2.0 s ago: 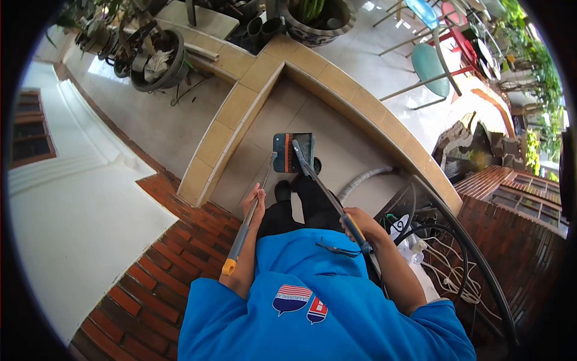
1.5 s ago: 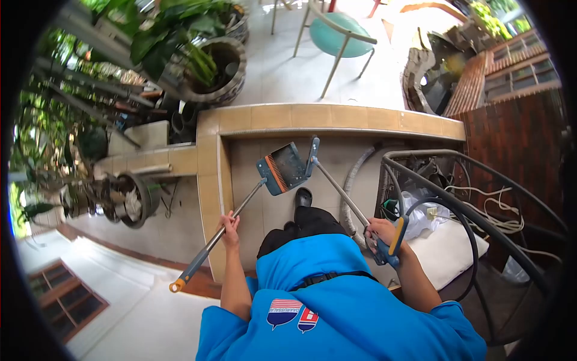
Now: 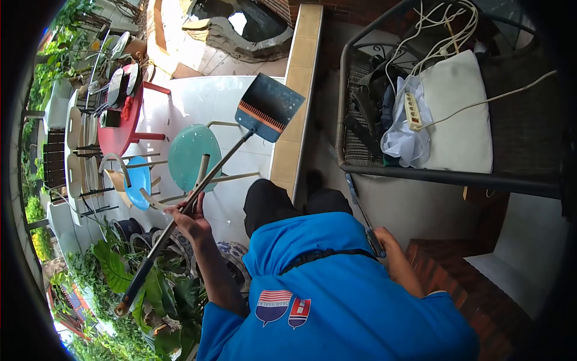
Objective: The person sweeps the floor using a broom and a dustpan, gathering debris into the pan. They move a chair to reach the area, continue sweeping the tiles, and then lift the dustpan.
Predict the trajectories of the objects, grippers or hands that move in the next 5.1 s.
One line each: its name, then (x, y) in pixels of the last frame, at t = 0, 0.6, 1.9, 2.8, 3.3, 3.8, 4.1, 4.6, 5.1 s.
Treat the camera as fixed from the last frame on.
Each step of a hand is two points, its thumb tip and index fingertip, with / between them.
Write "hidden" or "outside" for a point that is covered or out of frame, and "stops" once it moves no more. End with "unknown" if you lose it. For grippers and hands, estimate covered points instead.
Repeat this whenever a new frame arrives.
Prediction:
blue long-handled dustpan with orange comb: (262, 116) (223, 46) (241, 11) (258, 3) outside (280, 0) stops
broom with blue head and black bristles: (362, 212) (349, 208) (294, 37) (327, 31) (330, 19) (348, 18) (340, 24) (344, 34) (344, 42)
left hand: (165, 208)/(184, 204) (137, 106)/(150, 104) (171, 20)/(180, 21) outside outside outside stops
right hand: (367, 235)/(369, 239) (349, 238)/(352, 244) (270, 54)/(273, 60) (313, 39)/(309, 41) (302, 27)/(300, 30) (326, 21)/(322, 22) (306, 27)/(306, 26) (320, 39)/(317, 41) (320, 50)/(320, 50)

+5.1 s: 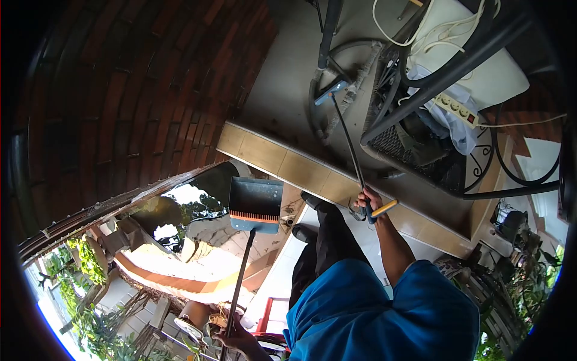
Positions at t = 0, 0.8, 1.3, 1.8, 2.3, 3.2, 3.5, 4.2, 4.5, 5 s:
blue long-handled dustpan with orange comb: (254, 215) (254, 204) (253, 203) (255, 198) (251, 195) (275, 171) (282, 135) (254, 142) (256, 121) (269, 97)
broom with blue head and black bristles: (349, 143) (339, 160) (340, 160) (346, 157) (354, 172) (363, 217) (366, 216) (345, 228) (337, 224) (347, 209)
left hand: (212, 333)/(225, 325) (229, 311)/(211, 312) (229, 308)/(208, 307) (219, 311)/(208, 306) (188, 304)/(203, 298) (131, 216)/(152, 212) (127, 149)/(142, 145) (151, 105)/(160, 100) (150, 99)/(156, 92) (156, 85)/(165, 80)
right hand: (365, 188)/(358, 184) (347, 222)/(348, 210) (342, 220)/(343, 219) (349, 209)/(354, 203) (361, 225)/(366, 225) (360, 269)/(360, 273) (370, 269)/(372, 272) (347, 276)/(350, 281) (333, 273)/(334, 278) (344, 262)/(346, 268)

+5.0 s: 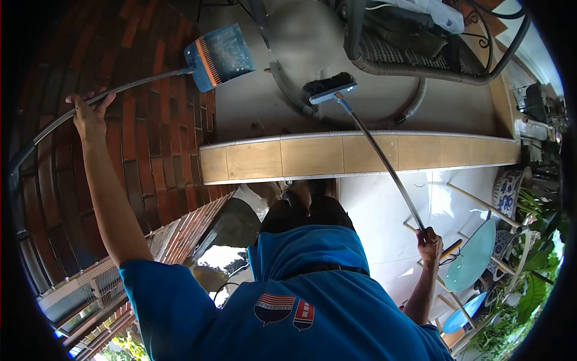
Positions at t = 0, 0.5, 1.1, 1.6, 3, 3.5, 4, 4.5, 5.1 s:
blue long-handled dustpan with orange comb: (210, 61) (215, 64) (209, 88) (209, 98) (201, 63) (200, 47) (192, 35) (196, 24) (201, 28)
broom with blue head and black bristles: (386, 162) (388, 170) (371, 192) (375, 200) (363, 165) (355, 150) (316, 135) (266, 107) (260, 109)
left hand: (74, 94)/(88, 93) (81, 86)/(90, 90) (84, 101)/(92, 102) (73, 127)/(87, 126) (122, 30)/(133, 40) (148, 6)/(155, 20) (123, 3)/(130, 16) (120, 3)/(130, 13) (124, 6)/(133, 15)
right hand: (420, 231)/(426, 236) (421, 227)/(427, 232) (396, 259)/(402, 266) (398, 262)/(403, 267) (400, 231)/(401, 224) (377, 194)/(381, 198) (346, 188)/(348, 175) (279, 133)/(285, 123) (272, 135)/(278, 126)

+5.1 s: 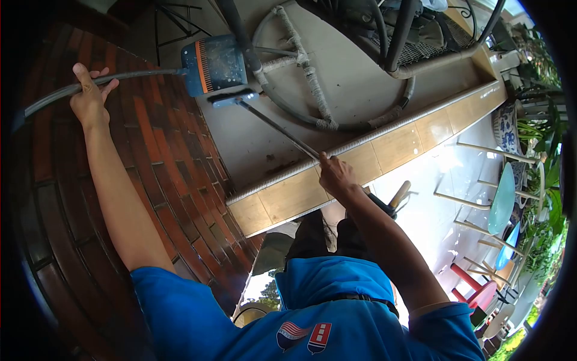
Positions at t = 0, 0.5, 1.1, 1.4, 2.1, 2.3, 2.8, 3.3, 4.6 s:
blue long-handled dustpan with orange comb: (204, 67) (200, 63) (197, 68) (202, 74) (215, 85) (210, 82) (195, 54) (201, 67) (225, 113)
broom with blue head and black bristles: (302, 146) (321, 172) (365, 125) (356, 115) (370, 125) (367, 139) (306, 135) (332, 181) (381, 135)
left hand: (81, 62)/(98, 74) (81, 64)/(97, 73) (77, 76)/(95, 84) (81, 77)/(98, 88) (106, 64)/(118, 79) (102, 65)/(116, 79) (97, 58)/(114, 66) (103, 58)/(118, 68) (168, 57)/(164, 51)
right hand: (329, 171)/(328, 159) (360, 207)/(355, 192) (403, 162)/(397, 150) (391, 140)/(385, 127) (407, 159)/(404, 148) (412, 174)/(409, 163) (330, 154)/(325, 140) (378, 213)/(375, 202) (435, 137)/(423, 126)

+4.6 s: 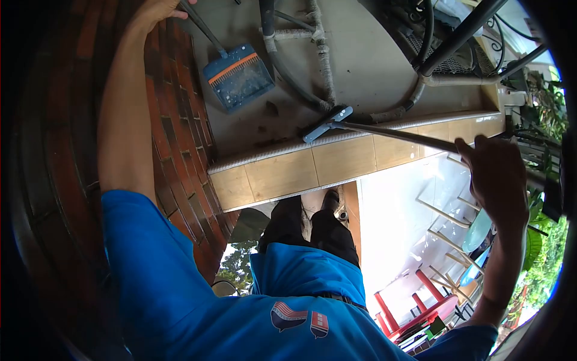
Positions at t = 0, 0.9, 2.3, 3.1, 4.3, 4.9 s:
blue long-handled dustpan with orange comb: (234, 70) (227, 86) (226, 80) (231, 88) (236, 96) (236, 97)
broom with blue head and black bristles: (422, 140) (312, 89) (283, 40) (312, 72) (348, 129) (402, 111)
left hand: outside (200, 18)/(193, 9) (199, 14)/(198, 12) (198, 19)/(199, 21) (187, 34)/(187, 38) (183, 32)/(184, 35)
right hand: (472, 159)/(466, 146) (331, 72)/(329, 67) (310, 31)/(310, 27) (341, 64)/(341, 65) (376, 132)/(379, 135) (421, 156)/(422, 149)

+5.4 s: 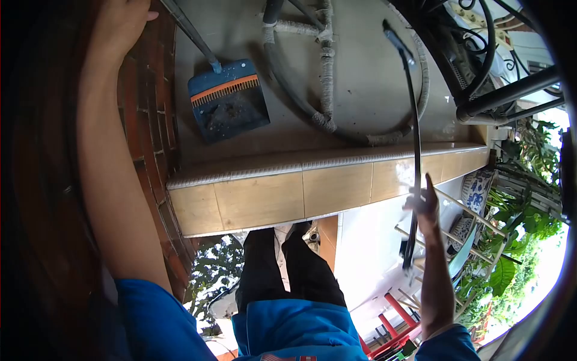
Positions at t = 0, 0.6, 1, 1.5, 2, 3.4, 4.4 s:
blue long-handled dustpan with orange comb: (225, 90) (247, 83) (243, 66) (248, 69) (239, 66) (269, 91) (258, 94)
broom with blue head and black bristles: (417, 144) (382, 46) (423, 154) (395, 67) (370, 59) (437, 126) (424, 147)
right hand: (408, 196)/(417, 179) (386, 76)/(388, 78) (445, 221)/(446, 208) (409, 118)/(411, 104) (388, 106)/(391, 91) (453, 180)/(452, 179) (447, 214)/(450, 197)

